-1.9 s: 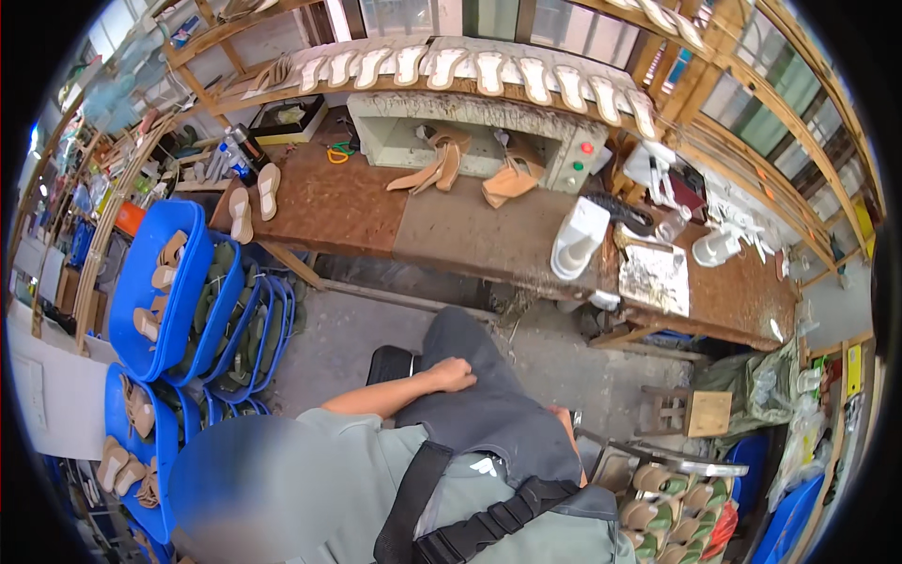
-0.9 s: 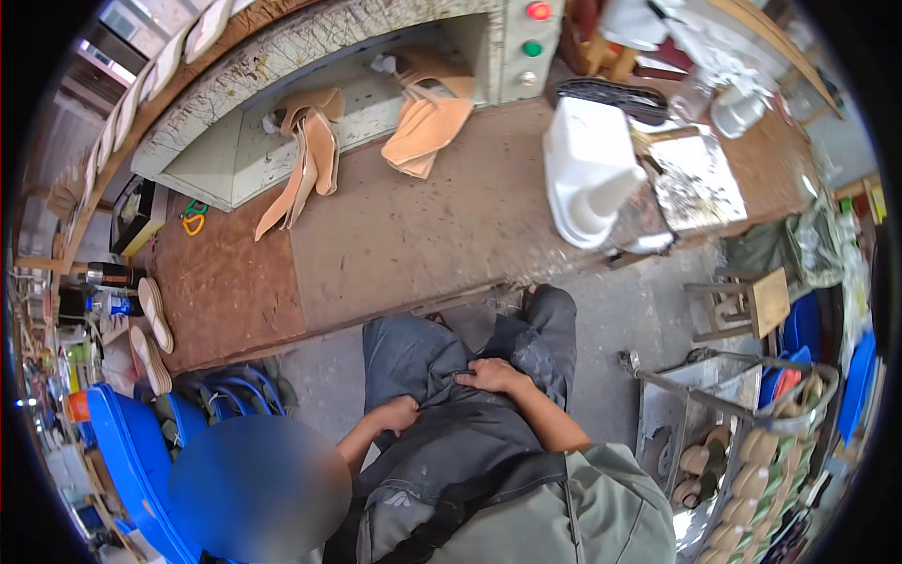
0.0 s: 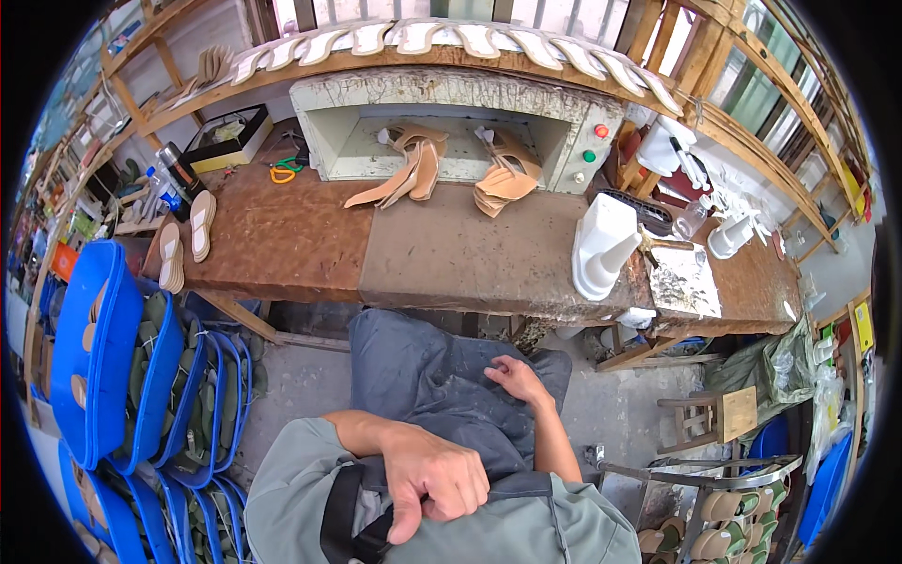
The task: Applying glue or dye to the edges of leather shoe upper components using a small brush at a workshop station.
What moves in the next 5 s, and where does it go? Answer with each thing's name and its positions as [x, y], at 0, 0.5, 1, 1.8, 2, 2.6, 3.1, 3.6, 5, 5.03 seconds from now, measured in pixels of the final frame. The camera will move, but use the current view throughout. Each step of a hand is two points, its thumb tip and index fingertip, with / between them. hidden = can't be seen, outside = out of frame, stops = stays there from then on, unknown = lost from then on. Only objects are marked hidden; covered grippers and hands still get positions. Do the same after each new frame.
bundle of tan leather shoe uppers: [507, 178] [507, 178] [506, 201] [476, 273] [429, 279] [439, 266] [459, 279] [455, 267] [442, 266] [444, 266]
left hand: [377, 535]/[423, 497] [499, 246]/[496, 249] [502, 205]/[495, 202] [377, 253]/[420, 240] [326, 288]/[369, 263] [394, 289]/[426, 288] [442, 287]/[465, 279] [415, 275]/[429, 270] [421, 250]/[436, 247] [424, 250]/[438, 247]
right hand: [489, 372]/[497, 362] [518, 315]/[518, 311] [525, 270]/[520, 268] [558, 342]/[548, 329] [533, 297]/[524, 285] [430, 281]/[446, 255] [455, 278]/[468, 254] [463, 254]/[467, 251] [532, 238]/[526, 238] [521, 243]/[515, 244]

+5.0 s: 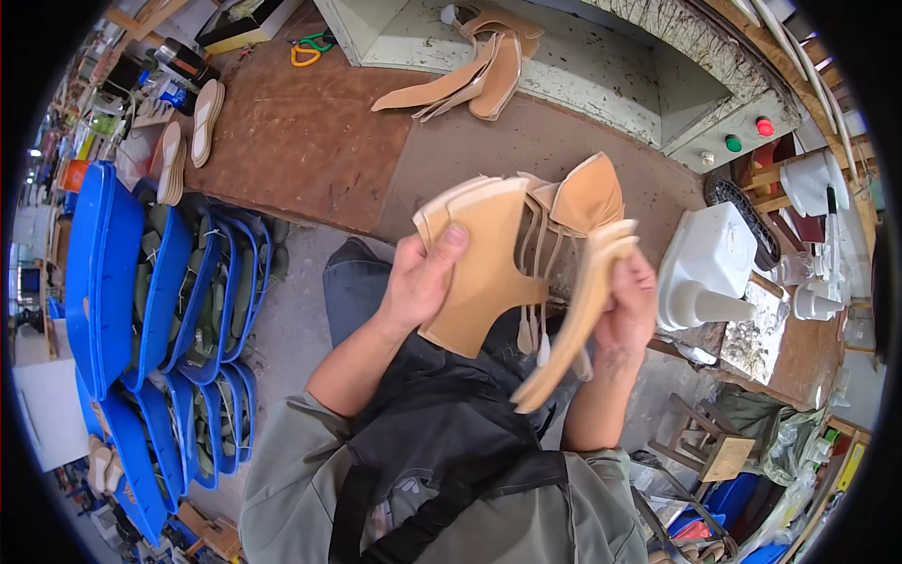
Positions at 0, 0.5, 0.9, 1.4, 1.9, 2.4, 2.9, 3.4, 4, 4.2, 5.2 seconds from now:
bundle of tan leather shoe uppers: [489, 254] [519, 255] [520, 258] [535, 262] [530, 269] [531, 272] [533, 278] [532, 271] [533, 278] [535, 281] [507, 248]
left hand: [461, 233]/[488, 218] [484, 247]/[516, 224] [484, 256]/[510, 223] [470, 262]/[515, 240] [484, 261]/[524, 254] [520, 305]/[533, 250] [515, 306]/[533, 255] [518, 309]/[534, 255] [495, 272]/[533, 255] [495, 272]/[533, 257] [475, 268]/[495, 225]
right hand: [612, 259]/[603, 253] [544, 259]/[551, 247] [538, 266]/[538, 255] [560, 257]/[557, 245] [550, 276]/[549, 268] [548, 287]/[548, 279] [541, 298]/[539, 275] [543, 296]/[541, 276] [552, 300]/[550, 276] [552, 302]/[549, 280] [697, 286]/[705, 298]

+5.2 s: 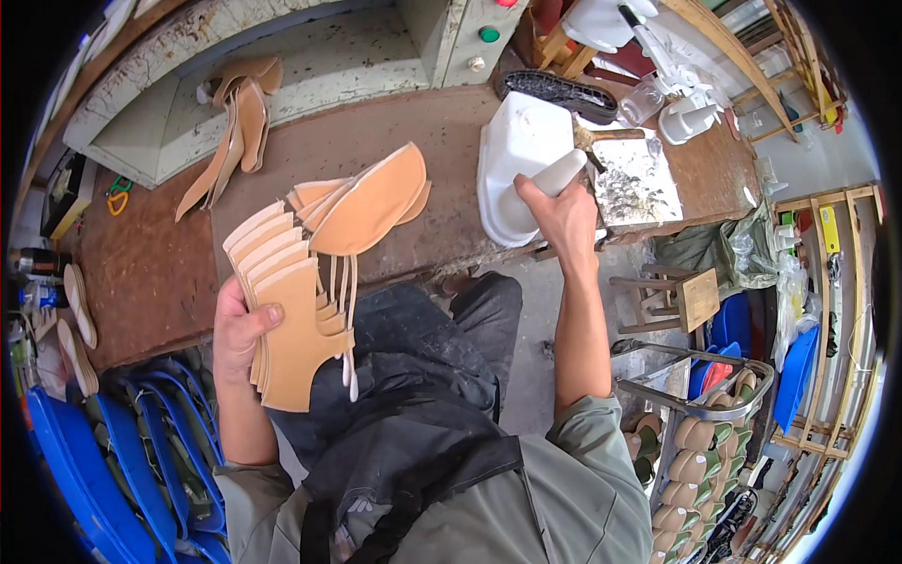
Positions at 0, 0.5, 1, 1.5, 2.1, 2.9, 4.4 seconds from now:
bundle of tan leather shoe uppers: [300, 275] [327, 260] [330, 263] [339, 263] [330, 283] [310, 275] [313, 279]
white cone-shaped glue pot cap: [544, 188] [566, 102] stops
yellow-green glue brush: hidden [538, 204] [586, 221] [560, 242] [560, 244] [326, 196] [354, 158]
left hand: [279, 310]/[284, 262] [309, 305]/[317, 251] [312, 299]/[321, 246] [319, 298]/[327, 237] [321, 301]/[337, 237] [304, 300]/[325, 239] [304, 342]/[311, 260]
right hand: [524, 182]/[548, 186] [560, 118]/[589, 116] [578, 220]/[588, 202] [570, 233]/[561, 232] [559, 248]/[555, 235] [318, 223]/[321, 198] [345, 155]/[350, 143]

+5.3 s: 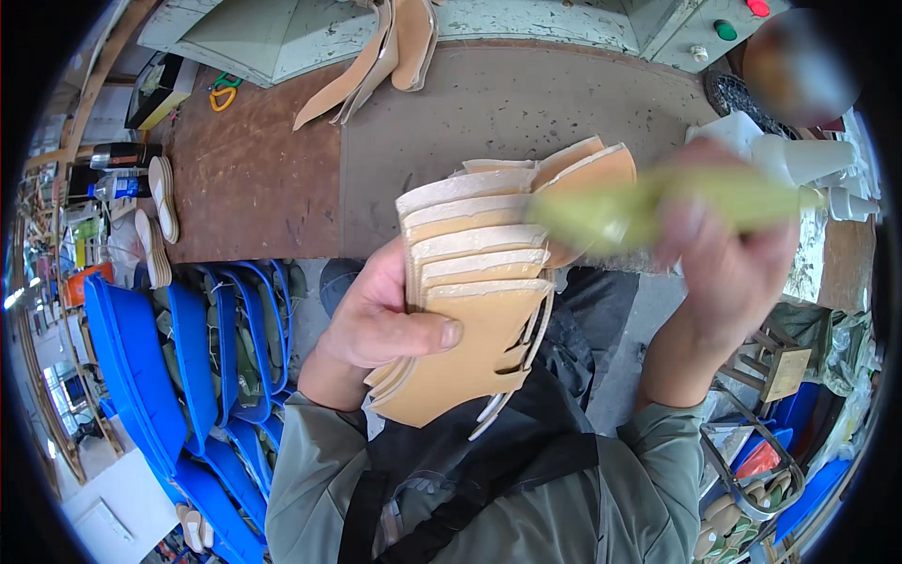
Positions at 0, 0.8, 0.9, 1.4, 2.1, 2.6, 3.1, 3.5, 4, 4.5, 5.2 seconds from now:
bundle of tan leather shoe uppers: [479, 282] [439, 275] [425, 280] [396, 273] [534, 94] [521, 84] [514, 80] stops
bundle of tan leather shoe uppers: [392, 51] [392, 51] [392, 51] [392, 51] [392, 51] [392, 51] [386, 44] [376, 178] [474, 360] [477, 288] [476, 247]
yellow-green glue brush: [655, 211] [754, 190] [782, 251] [735, 251] stops
left hand: [450, 343]/[481, 225] [415, 329]/[433, 224] [388, 323]/[402, 222] [362, 300]/[362, 227] [512, 61]/[521, 32] [434, 46]/[404, 13] [381, 124]/[365, 84] [237, 164]/[234, 92] [420, 318]/[490, 331] [438, 318]/[465, 267] [441, 258]/[472, 226]
right hand: [665, 221]/[646, 183] [743, 196]/[741, 178] [774, 238]/[773, 226] [652, 277]/[699, 253] [634, 89]/[646, 64] [597, 79]/[610, 41] [384, 39]/[421, 40] [389, 178]/[402, 148] [519, 371]/[501, 337] [542, 222]/[537, 194] [463, 263]/[470, 225]

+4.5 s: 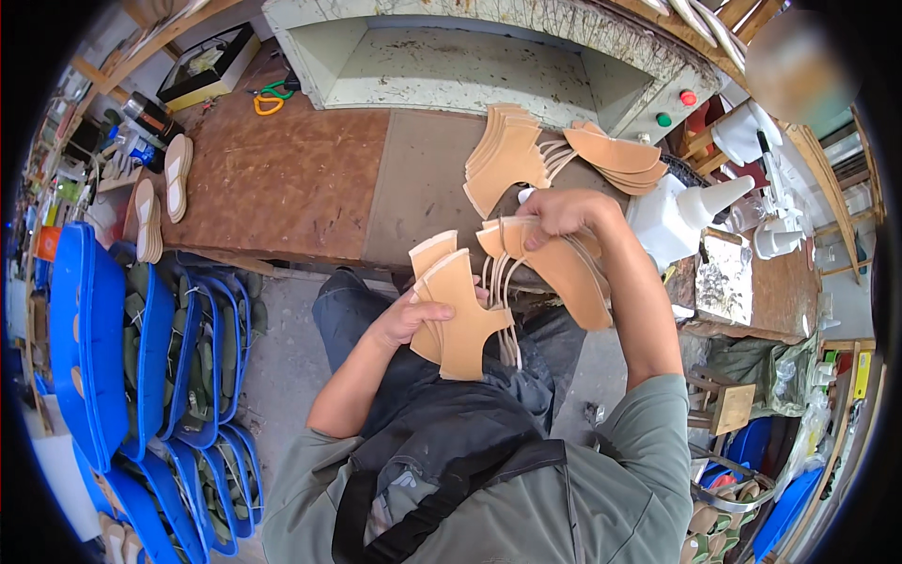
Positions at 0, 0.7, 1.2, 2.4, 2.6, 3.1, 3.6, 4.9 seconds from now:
bundle of tan leather shoe uppers: [476, 296] [494, 247] [515, 252] [534, 251] [528, 257] [515, 254] [509, 260] [519, 251]
left hand: [448, 311]/[469, 277] [471, 249]/[487, 238] [493, 258]/[510, 246] [508, 249]/[519, 236] [497, 243]/[512, 231] [500, 231]/[508, 220] [484, 224]/[492, 218] [487, 261]/[508, 244]
right hand: [530, 249]/[525, 233] [487, 254]/[490, 234] [540, 237]/[537, 223] [552, 244]/[551, 242] [547, 260]/[547, 260] [548, 297]/[557, 303] [517, 357]/[523, 334] [527, 257]/[527, 257]

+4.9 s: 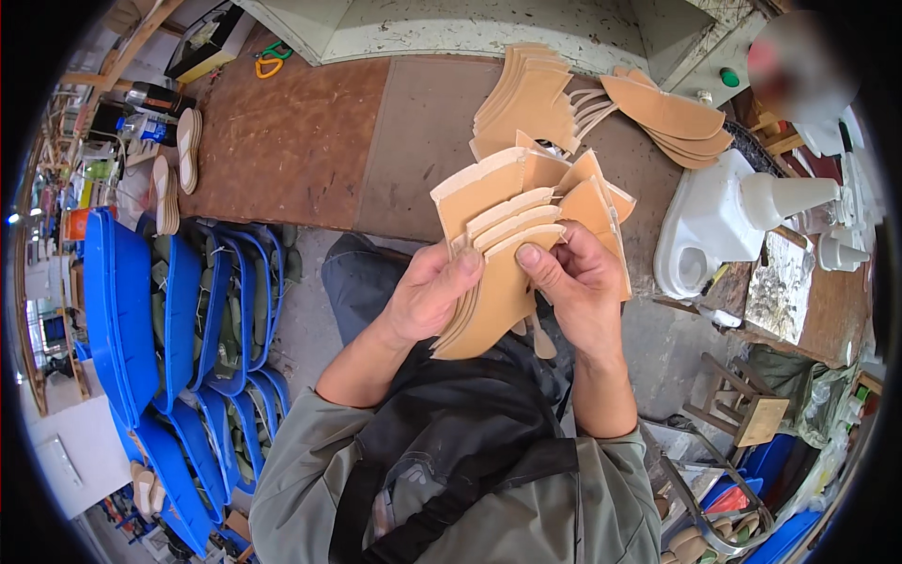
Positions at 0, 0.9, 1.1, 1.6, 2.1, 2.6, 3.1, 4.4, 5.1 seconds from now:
bundle of tan leather shoe uppers: [510, 240] [478, 230] [515, 248] [521, 249] [521, 255] [521, 260] [534, 258] [513, 251] [510, 242]
yellow-green glue brush: [717, 278] [717, 278] [717, 278] [717, 278] [717, 278] [717, 278] [717, 278] [722, 282] [705, 315]
left hand: [463, 253]/[503, 227] [415, 194]/[443, 187] [455, 231]/[482, 219] [452, 238]/[496, 224] [469, 255]/[512, 217] [474, 251]/[517, 234] [516, 301]/[528, 236] [487, 271]/[498, 213] [490, 263]/[509, 208]
right hand: [523, 247]/[526, 245] [679, 284]/[658, 259] [560, 281]/[556, 265] [532, 261]/[532, 252] [536, 260]/[533, 241] [537, 266]/[535, 249] [536, 275]/[541, 254] [714, 283]/[720, 274] [703, 324]/[708, 311]

